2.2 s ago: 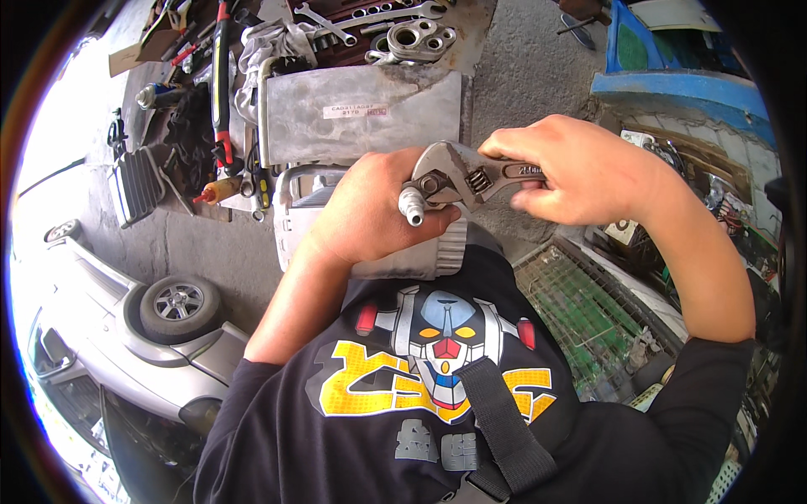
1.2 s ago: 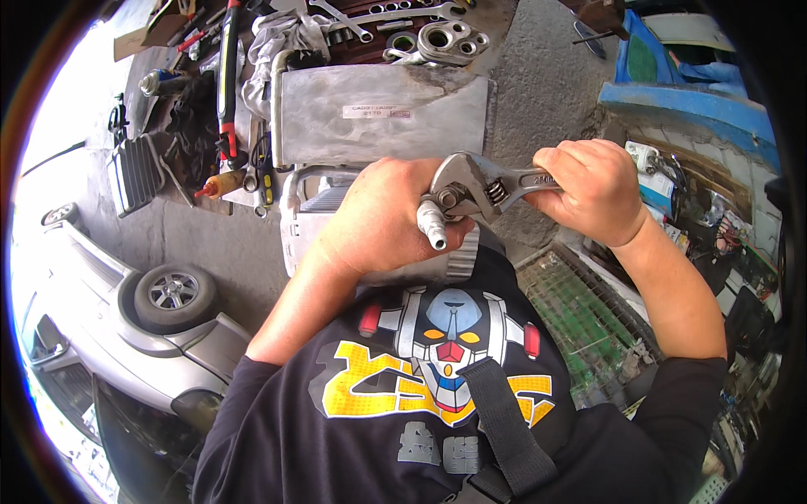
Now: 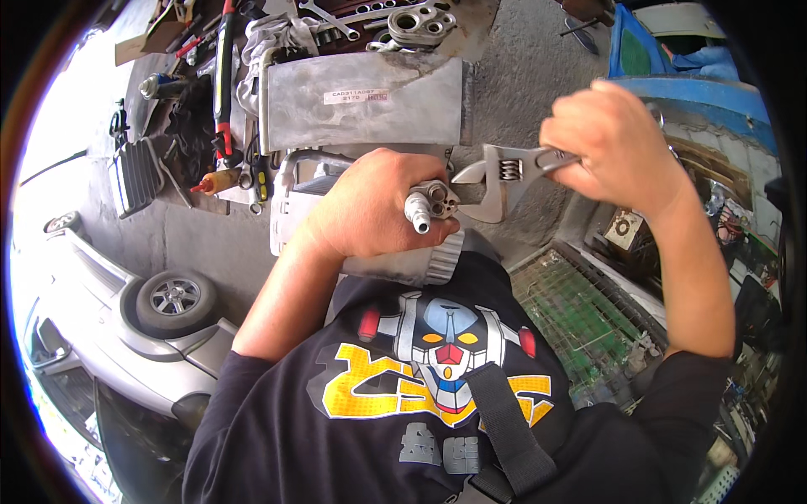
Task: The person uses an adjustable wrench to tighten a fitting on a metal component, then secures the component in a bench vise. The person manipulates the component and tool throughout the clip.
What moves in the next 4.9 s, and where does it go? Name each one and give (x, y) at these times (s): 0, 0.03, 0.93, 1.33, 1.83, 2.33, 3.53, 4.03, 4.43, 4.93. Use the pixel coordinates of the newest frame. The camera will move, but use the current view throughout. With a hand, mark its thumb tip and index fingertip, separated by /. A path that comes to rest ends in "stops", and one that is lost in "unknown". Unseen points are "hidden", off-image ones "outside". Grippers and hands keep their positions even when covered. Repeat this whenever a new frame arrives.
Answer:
adjustable wrench: (536, 163) (530, 160) (518, 140) (514, 138) (512, 140) (511, 133) (492, 106) (563, 93) (523, 229) (486, 259)
aluminium evaporator core with pipe fitting: (368, 229) (369, 231) (368, 233) (366, 230) (367, 223) (368, 224) (361, 216) (373, 227) (382, 228) (388, 207)
left hand: (441, 228)/(432, 196) (440, 229)/(433, 198) (451, 234)/(456, 196) (454, 243)/(447, 213) (456, 244)/(445, 215) (451, 235)/(449, 205) (447, 232)/(442, 194) (447, 218)/(443, 183) (406, 229)/(405, 142) (380, 242)/(382, 164)
right hand: (549, 161)/(568, 145) (544, 158)/(562, 143) (532, 121)/(555, 114) (498, 106)/(543, 99) (493, 106)/(535, 102) (499, 103)/(541, 99) (466, 85)/(521, 65) (547, 74)/(589, 64) (511, 242)/(522, 259) (479, 267)/(480, 277)

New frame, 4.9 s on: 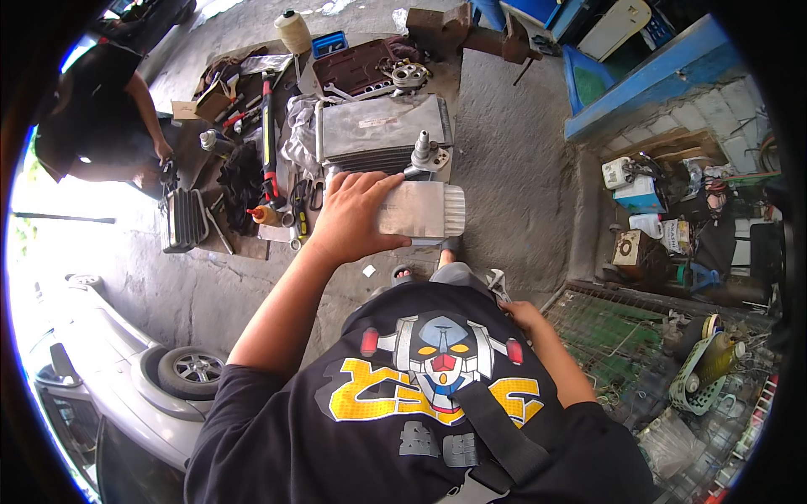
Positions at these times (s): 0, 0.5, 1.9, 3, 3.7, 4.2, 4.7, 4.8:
adjustable wrench: (502, 292) (525, 299) (487, 132) (488, 137) (480, 125) (478, 125) (466, 124) (470, 127)
aluminium evaporator core with pipe fitting: (406, 208) (405, 197) (405, 211) (409, 208) (408, 210) (408, 207) (379, 215) (376, 214)
left hand: (403, 240)/(398, 174) (408, 229)/(394, 165) (409, 206)/(383, 186) (404, 203)/(378, 182) (405, 204)/(380, 182) (410, 197)/(377, 173) (443, 167)/(407, 158) (445, 167)/(410, 158)
right hand: (497, 301)/(500, 312) (518, 312)/(528, 319) (478, 124)/(478, 137) (446, 143)/(475, 155) (445, 137)/(473, 148) (443, 143)/(478, 149) (463, 154)/(474, 147) (482, 159)/(470, 145)

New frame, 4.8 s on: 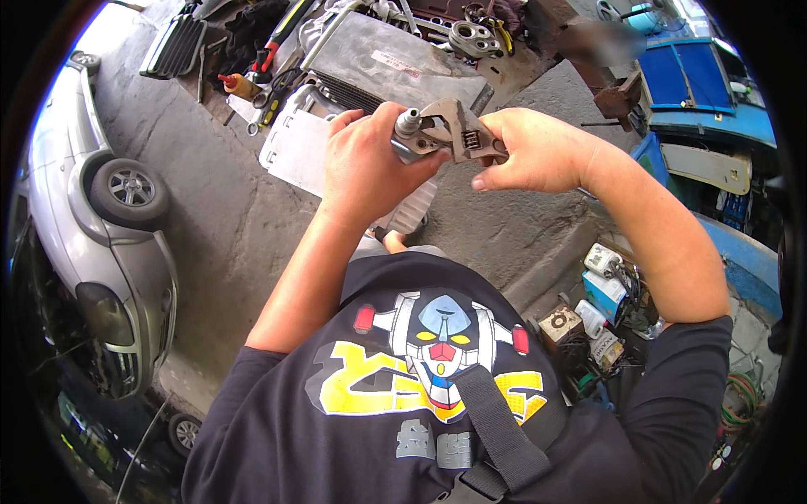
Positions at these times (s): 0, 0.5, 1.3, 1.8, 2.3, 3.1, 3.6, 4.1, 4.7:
adjustable wrench: (494, 146) (497, 138) (494, 150) (544, 163) (483, 99) stops
aluminium evaporator core with pipe fitting: (330, 157) (326, 160) (329, 157) (331, 159) (321, 158) (322, 152) (361, 170) (369, 155) (373, 150)
left hand: (439, 157)/(410, 121) (439, 160)/(413, 124) (433, 159)/(414, 128) (440, 157)/(412, 125) (424, 161)/(398, 128) (434, 149)/(402, 106) (347, 205)/(377, 116) (346, 191)/(381, 118) (353, 188)/(385, 113)
right hand: (482, 181)/(484, 154) (487, 171)/(490, 147) (465, 159)/(479, 178) (516, 172)/(515, 166) (470, 87)/(475, 85) (480, 132)/(478, 120) (382, 229)/(428, 158) (389, 211)/(436, 149) (394, 208)/(442, 143)

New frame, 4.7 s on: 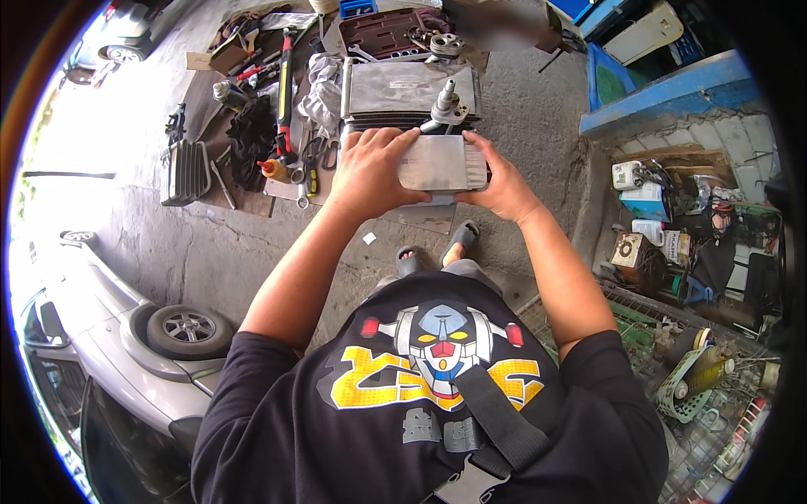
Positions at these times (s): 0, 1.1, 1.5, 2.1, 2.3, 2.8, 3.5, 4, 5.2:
aluminium evaporator core with pipe fitting: (420, 163) (424, 166) (420, 169) (436, 169) (437, 168) (434, 161) (432, 164) (421, 181) (420, 157)
left hand: (421, 197)/(415, 129) (429, 198)/(415, 133) (383, 122)/(374, 118) (395, 14)/(383, 17) (406, 26)/(400, 26) (415, 39)/(403, 46) (392, 27)/(387, 29) (426, 170)/(413, 143) (423, 187)/(429, 119)
right hand: (457, 201)/(464, 133) (423, 98)/(415, 109) (412, 136)/(431, 141) (411, 131)/(447, 135) (415, 135)/(450, 133) (429, 140)/(463, 140) (429, 140)/(435, 131) (478, 208)/(461, 155) (473, 161)/(473, 140)

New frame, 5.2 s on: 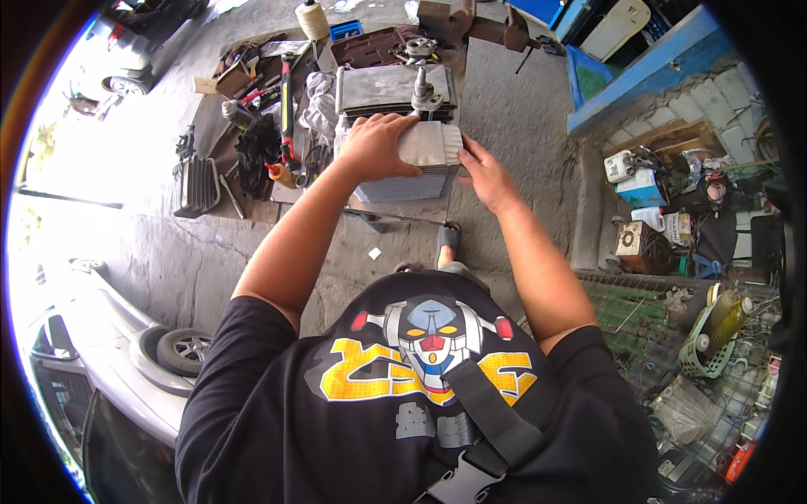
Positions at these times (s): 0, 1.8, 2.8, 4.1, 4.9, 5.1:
blue-handled scissors: hidden (321, 151) (456, 129) (441, 94) stops
left hand: (415, 175)/(414, 115) (330, 164)/(321, 158) (408, 184)/(392, 135) (379, 137)/(369, 124) stops
right hand: (458, 148)/(457, 133) (524, 289)/(528, 289) (467, 162)/(459, 171) (451, 116)/(444, 129) stops

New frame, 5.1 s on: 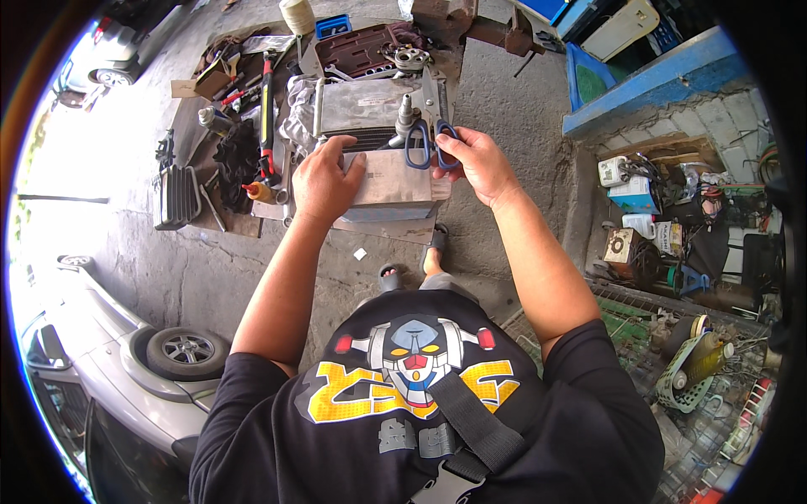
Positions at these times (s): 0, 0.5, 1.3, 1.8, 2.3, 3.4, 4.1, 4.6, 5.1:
blue-handled scissors: (431, 127) (432, 126) (431, 126) (432, 126) (430, 128) (430, 126) (441, 128) (533, 190) (307, 204)
left hand: (361, 159)/(350, 144) (362, 159)/(351, 145) (362, 160)/(350, 147) (363, 160)/(351, 146) (362, 160)/(352, 146) (362, 160)/(351, 146) (363, 159)/(352, 147) (384, 204)/(377, 181) (312, 199)/(321, 204)
right hand: (439, 137)/(435, 148) (439, 137)/(435, 148) (440, 136)/(436, 150) (440, 138)/(435, 148) (439, 140)/(435, 152) (437, 139)/(435, 152) (451, 148)/(441, 149) (519, 212)/(515, 208) (422, 272)/(424, 253)

